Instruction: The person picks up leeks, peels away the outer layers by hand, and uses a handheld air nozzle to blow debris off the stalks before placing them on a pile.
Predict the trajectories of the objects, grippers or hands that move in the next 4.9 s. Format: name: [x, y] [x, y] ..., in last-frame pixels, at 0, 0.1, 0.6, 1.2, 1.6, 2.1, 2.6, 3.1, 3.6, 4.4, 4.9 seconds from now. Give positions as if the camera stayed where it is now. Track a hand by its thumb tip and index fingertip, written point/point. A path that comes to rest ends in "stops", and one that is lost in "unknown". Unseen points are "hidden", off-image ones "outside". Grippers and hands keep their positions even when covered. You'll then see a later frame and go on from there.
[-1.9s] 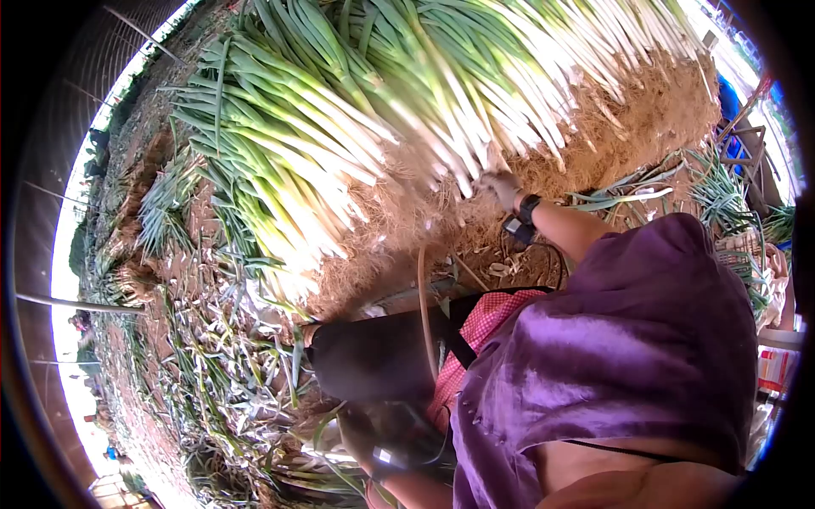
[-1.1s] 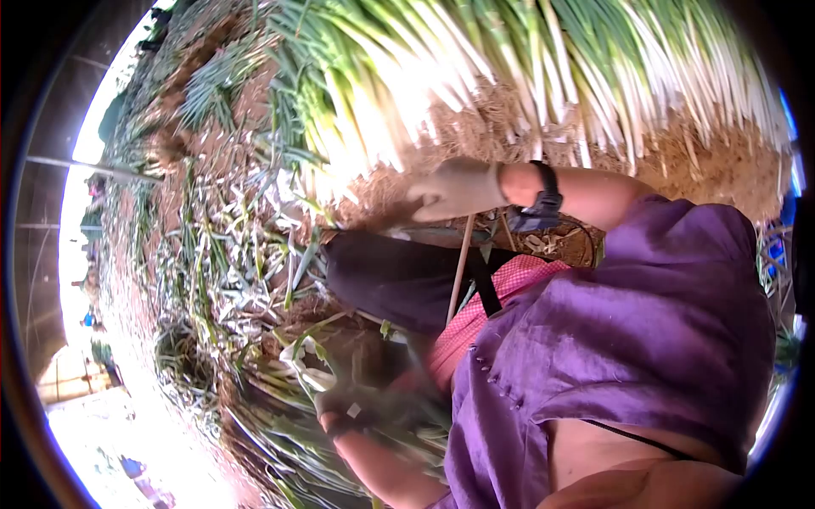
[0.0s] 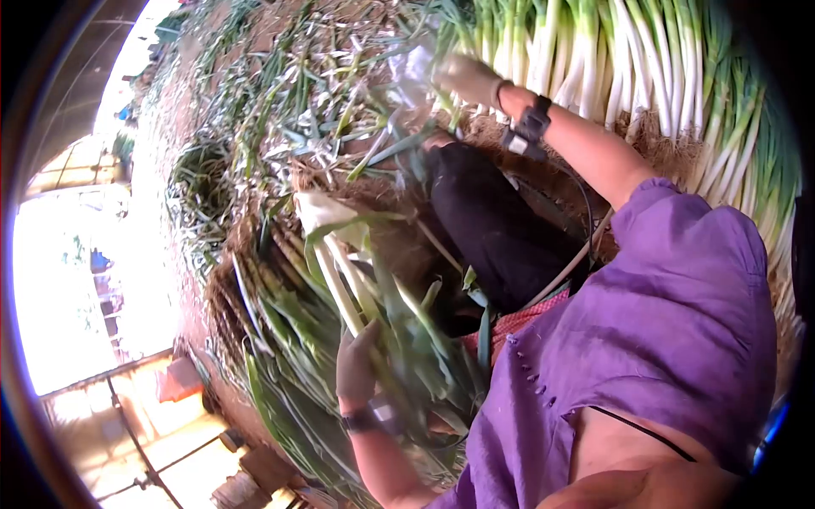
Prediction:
bunch of leeks: [362, 318] [362, 336] [403, 394] [321, 420] [339, 396] [345, 402] [381, 407] [375, 424] [372, 398] [388, 390] [347, 428]
thin curved leek: [433, 331] [433, 331] [433, 331] [418, 299] [359, 345] hidden hidden hidden hidden hidden hidden
outer leek leaves: hidden hidden hidden [307, 358] [332, 335] [363, 307] [394, 279] [433, 140] [351, 228] [329, 227] [367, 171]
left hand: [371, 324]/[380, 321] [375, 344]/[384, 336] [408, 387]/[414, 367] [284, 399]/[294, 393] [293, 372]/[313, 358] [341, 390]/[350, 377] [394, 400]/[396, 387] [386, 417]/[379, 409] [380, 388]/[363, 393] [396, 387]/[372, 380] [355, 421]/[349, 414]
right hand: [429, 75]/[442, 72] [394, 156]/[401, 156] [358, 306]/[341, 294] [390, 301]/[399, 295] [359, 393]/[360, 369] [318, 323]/[285, 273] [292, 193]/[282, 176] [303, 111]/[315, 112] [326, 252]/[315, 234] [337, 258]/[341, 245] [349, 203]/[361, 196]

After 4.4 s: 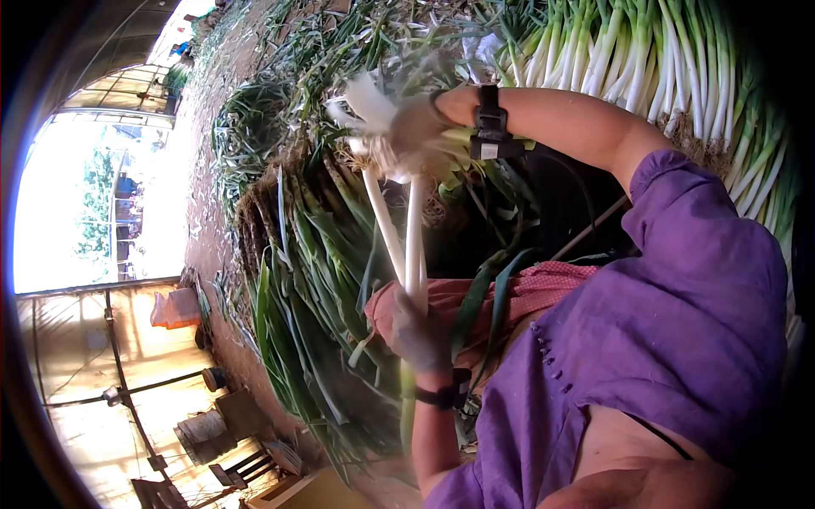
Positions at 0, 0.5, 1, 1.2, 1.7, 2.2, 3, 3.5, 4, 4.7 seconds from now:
bunch of leeks: [413, 299] [358, 333] [256, 382] [278, 338] [329, 283] [473, 216] [768, 134] [768, 141] [763, 156] [763, 156]
outer leek leaves: [401, 127] [443, 96] [382, 153] hidden hidden hidden hidden hidden hidden hidden
left hand: [421, 300]/[399, 286] [368, 326]/[363, 321] [203, 362]/[214, 339] [232, 326]/[244, 304] [266, 260]/[314, 237] [506, 228]/[494, 209] [487, 220]/[492, 210] [511, 258]/[516, 253] [508, 269]/[511, 262] [519, 244]/[529, 241]
right hand: [401, 153]/[405, 148] [421, 118]/[431, 118] [231, 183]/[208, 143] [207, 309]/[234, 286] [270, 249]/[274, 227] [460, 179]/[442, 160] [762, 133]/[776, 141] [759, 136]/[770, 151] [686, 212]/[690, 221] [674, 159]/[672, 158]

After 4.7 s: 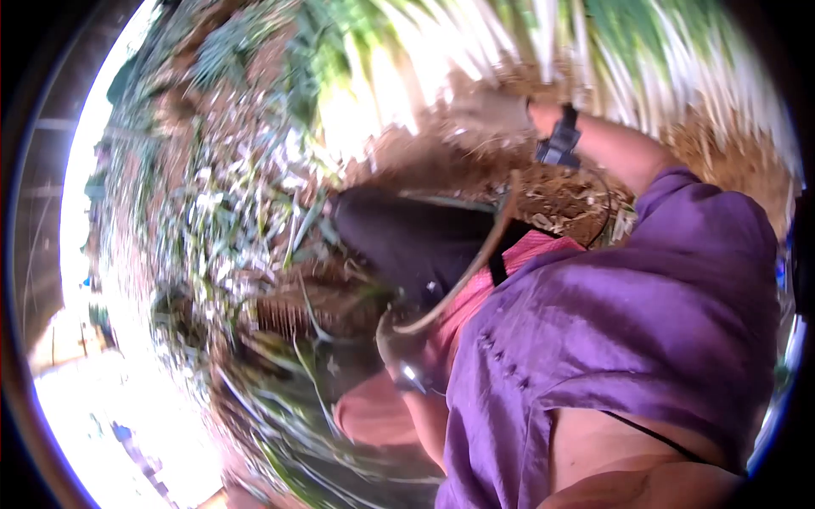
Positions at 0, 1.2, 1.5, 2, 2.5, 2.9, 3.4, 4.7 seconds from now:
air nozzle with hose: [392, 321] [286, 344] [272, 362] [279, 367] [269, 391] [313, 335] [343, 328] [294, 365]
leek: hidden hidden hidden hidden hidden [259, 399] [277, 399] [251, 410]
left hand: [397, 312]/[405, 301] [310, 355]/[310, 344] [298, 367]/[301, 359] [309, 371]/[307, 362] [297, 383]/[293, 380] [281, 390]/[272, 394] [306, 403]/[297, 412] [285, 414]/[286, 414]
right hand: [458, 130]/[458, 128] [308, 356]/[288, 334] [280, 313]/[282, 298] [284, 342]/[274, 332] [281, 345]/[264, 315] [321, 344]/[329, 338] [356, 328]/[340, 315] [311, 371]/[309, 359]

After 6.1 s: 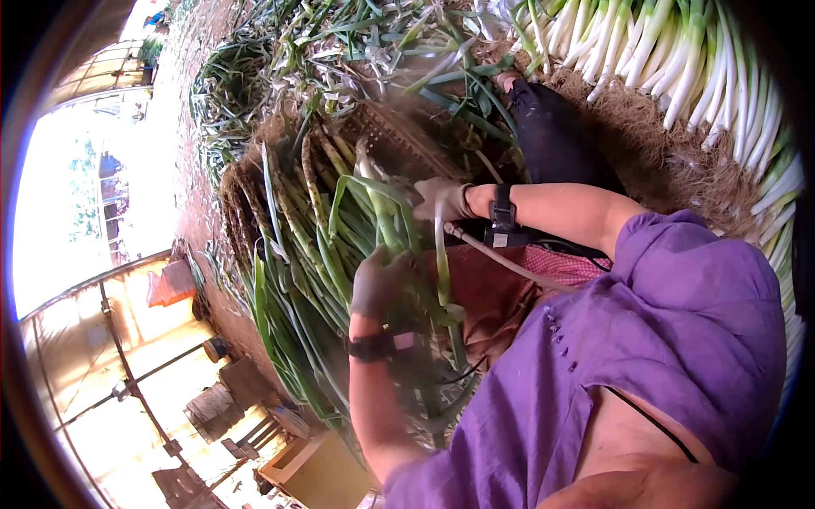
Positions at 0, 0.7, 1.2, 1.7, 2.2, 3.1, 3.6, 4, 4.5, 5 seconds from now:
air nozzle with hose: [410, 193] [407, 176] [409, 180] [425, 225] [418, 206] [393, 173] [392, 216] [416, 204] [426, 239] [423, 207]
leek: [388, 235] [412, 228] [441, 264] stops
leek: hidden [327, 249] [333, 258] [354, 236] [374, 230] [385, 242] stops
leek: hidden hidden hidden hidden hidden [307, 249] [310, 252] [317, 253] [355, 240] [366, 231]
left hand: [408, 255]/[400, 250] [434, 256]/[425, 264] [359, 277]/[336, 277] [373, 242]/[372, 246] [387, 235]/[392, 242] [404, 273]/[397, 285] [330, 258]/[313, 263] [338, 263]/[339, 263] [367, 247]/[369, 254] [378, 242]/[362, 250]
right hand: [417, 216]/[427, 209] [420, 200]/[427, 197] [424, 204]/[436, 200] [465, 256]/[464, 240] [438, 224]/[448, 217] [411, 196]/[421, 195] [422, 244]/[423, 227] [452, 236]/[451, 221] [460, 265]/[462, 249] [449, 246]/[459, 235]

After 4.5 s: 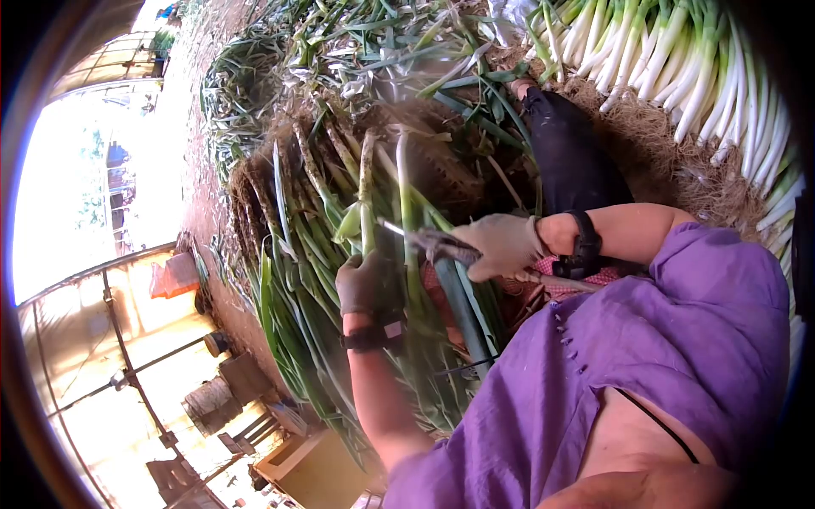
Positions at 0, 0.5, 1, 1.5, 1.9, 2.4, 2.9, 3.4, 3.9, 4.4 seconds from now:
air nozzle with hose: [439, 244] [437, 212] [410, 191] [407, 169] [399, 172] [411, 180] [422, 258] [389, 219] [371, 204] [370, 191]
leek: [368, 242] [380, 234] [371, 232] [383, 242] [381, 237] [392, 241] stops
leek: hidden hidden hidden hidden [337, 213] [339, 223] [336, 235] [352, 239] [359, 240] [377, 244]
left hand: [378, 249]/[380, 256] [389, 245]/[373, 252] [374, 248]/[377, 257] [384, 255]/[390, 255] [385, 249]/[389, 249] [359, 235]/[358, 249] [344, 256]/[358, 264] [355, 254]/[374, 263] [366, 252]/[382, 260] [403, 276]/[409, 280]
right hand: [472, 271]/[474, 256] [461, 251]/[471, 241] [432, 224]/[442, 219] [420, 194]/[435, 189] [409, 191]/[429, 191] [422, 204]/[437, 204] [454, 274]/[448, 258] [421, 244]/[430, 238] [391, 210]/[410, 208] [393, 203]/[405, 192]

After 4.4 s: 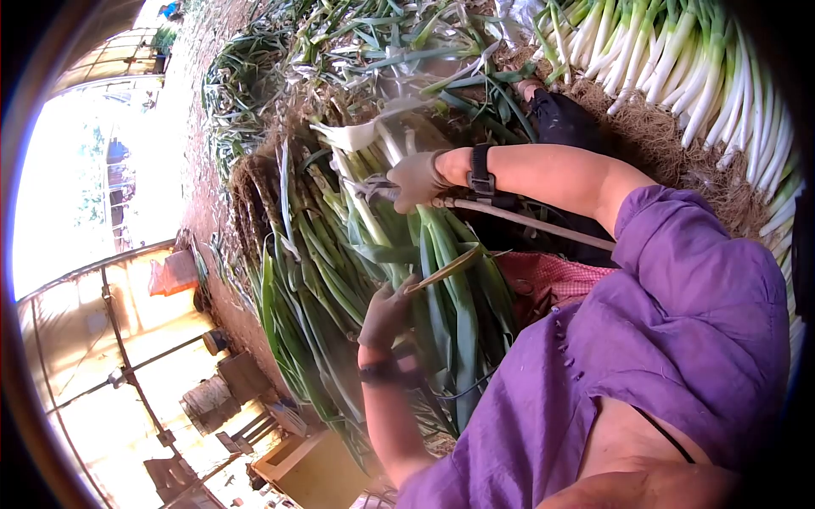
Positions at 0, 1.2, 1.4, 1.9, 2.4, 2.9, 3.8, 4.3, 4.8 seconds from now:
air nozzle with hose: [378, 190] [430, 243] [412, 237] [381, 201] [388, 188] [412, 183] [433, 191] [426, 243] [426, 241]
leek: hidden [365, 249] [373, 259] [395, 263] [399, 264] [401, 260] [407, 248] stops
leek: hidden hidden hidden hidden hidden hidden [335, 227] [358, 226] [358, 220]
left hand: [411, 277]/[417, 282] [392, 268]/[381, 265] [400, 277]/[389, 275] [419, 287]/[408, 287] [423, 290]/[412, 294] [423, 290]/[411, 296] [358, 245]/[359, 248] [370, 240]/[372, 242] [376, 236]/[376, 231]
right hand: [402, 203]/[413, 192] [466, 276]/[467, 259] [443, 261]/[448, 247] [403, 228]/[413, 210] [408, 208]/[423, 196] [426, 200]/[442, 198] [457, 218]/[466, 208] [457, 264]/[464, 249] [456, 264]/[464, 248]

